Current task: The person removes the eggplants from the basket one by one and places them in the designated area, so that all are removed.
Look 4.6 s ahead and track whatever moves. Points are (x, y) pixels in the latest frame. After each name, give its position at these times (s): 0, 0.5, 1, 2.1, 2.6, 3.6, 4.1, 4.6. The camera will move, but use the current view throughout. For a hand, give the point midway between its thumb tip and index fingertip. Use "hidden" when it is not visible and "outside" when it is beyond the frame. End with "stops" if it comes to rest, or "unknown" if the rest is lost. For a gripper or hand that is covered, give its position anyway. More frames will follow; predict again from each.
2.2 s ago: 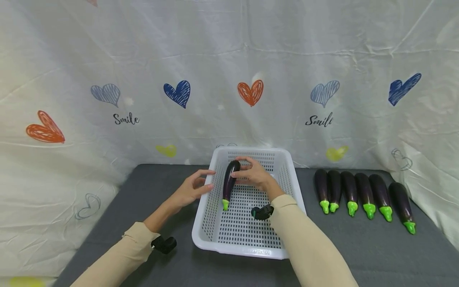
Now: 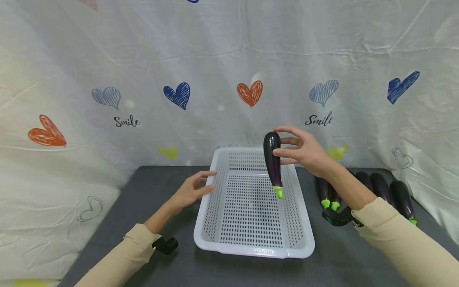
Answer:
purple eggplant with green stem: (273, 162) (292, 162) (306, 163) (329, 179) (329, 195) (334, 238) stops
right hand: (274, 141) (294, 140) (309, 140) (330, 158) (329, 175) (332, 215) stops

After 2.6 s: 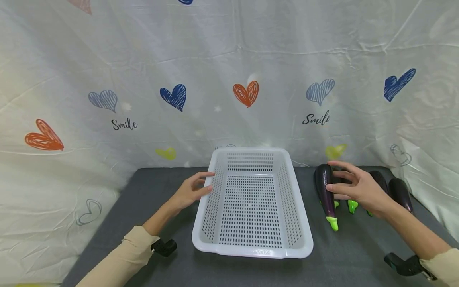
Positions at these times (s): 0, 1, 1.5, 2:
purple eggplant with green stem: (327, 195) (333, 237) stops
right hand: (327, 174) (330, 214) stops

